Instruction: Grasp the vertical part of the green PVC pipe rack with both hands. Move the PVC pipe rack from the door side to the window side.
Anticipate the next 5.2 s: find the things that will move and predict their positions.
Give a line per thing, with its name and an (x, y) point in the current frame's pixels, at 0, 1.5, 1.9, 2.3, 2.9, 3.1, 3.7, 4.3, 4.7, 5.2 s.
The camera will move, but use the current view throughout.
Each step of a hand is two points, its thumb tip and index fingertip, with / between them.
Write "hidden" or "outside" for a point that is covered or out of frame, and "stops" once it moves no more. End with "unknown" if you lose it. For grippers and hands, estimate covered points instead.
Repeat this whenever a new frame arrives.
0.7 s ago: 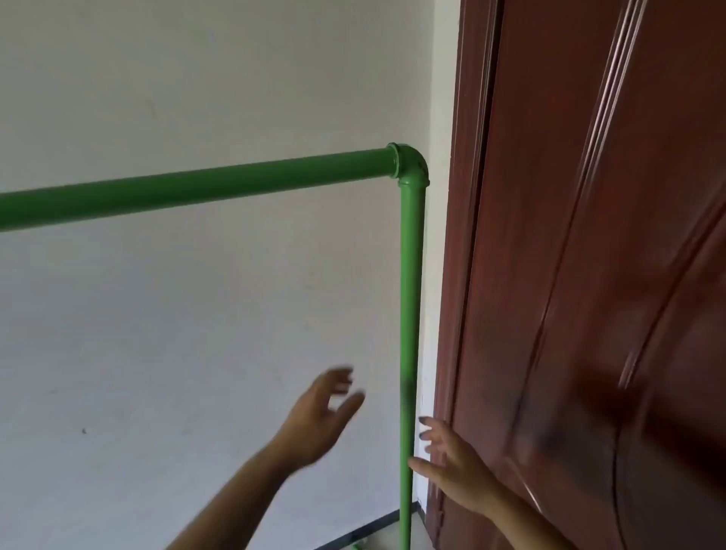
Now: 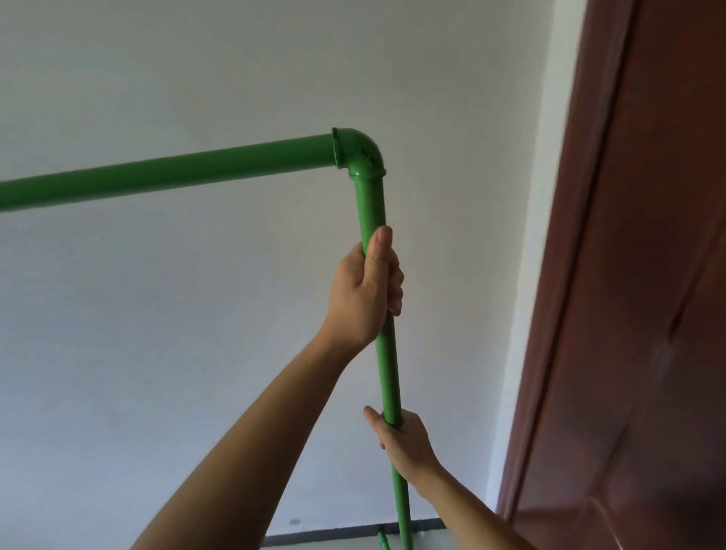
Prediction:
green PVC pipe rack: (369, 181) (122, 239) (55, 260) outside outside outside outside outside outside outside
left hand: (384, 229)/(397, 265) outside outside outside outside outside outside outside outside outside
right hand: (368, 412)/(387, 435) (161, 401)/(198, 416) (134, 437)/(180, 448) (38, 462)/(88, 476) outside outside outside outside outside outside

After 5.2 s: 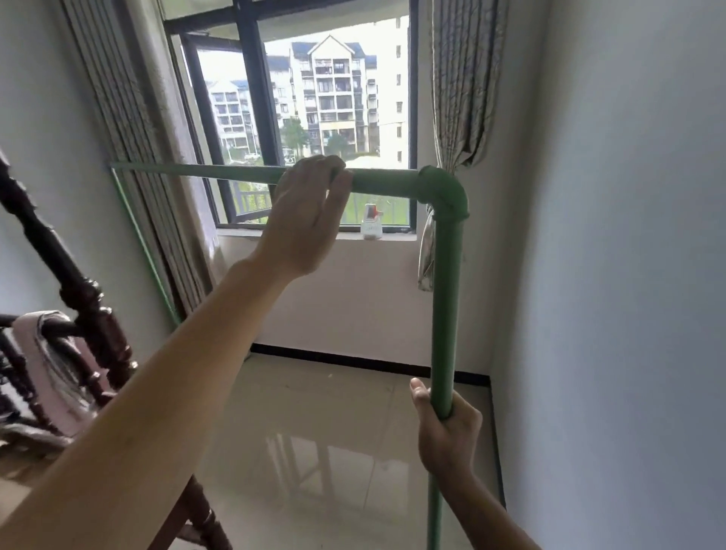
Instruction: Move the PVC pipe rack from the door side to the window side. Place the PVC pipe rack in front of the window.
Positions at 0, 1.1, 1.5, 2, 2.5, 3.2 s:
green PVC pipe rack: (449, 215) (413, 168) (430, 164) (451, 157) (456, 154) (460, 151)
left hand: (341, 174)/(342, 185) (372, 157)/(366, 151) (385, 160)/(380, 147) (408, 152)/(402, 147) (417, 149)/(412, 143) (420, 151)/(418, 141)
right hand: (413, 382)/(435, 425) (405, 245)/(417, 255) (417, 233)/(424, 246) (439, 218)/(437, 231) (444, 207)/(447, 219) (446, 205)/(449, 215)

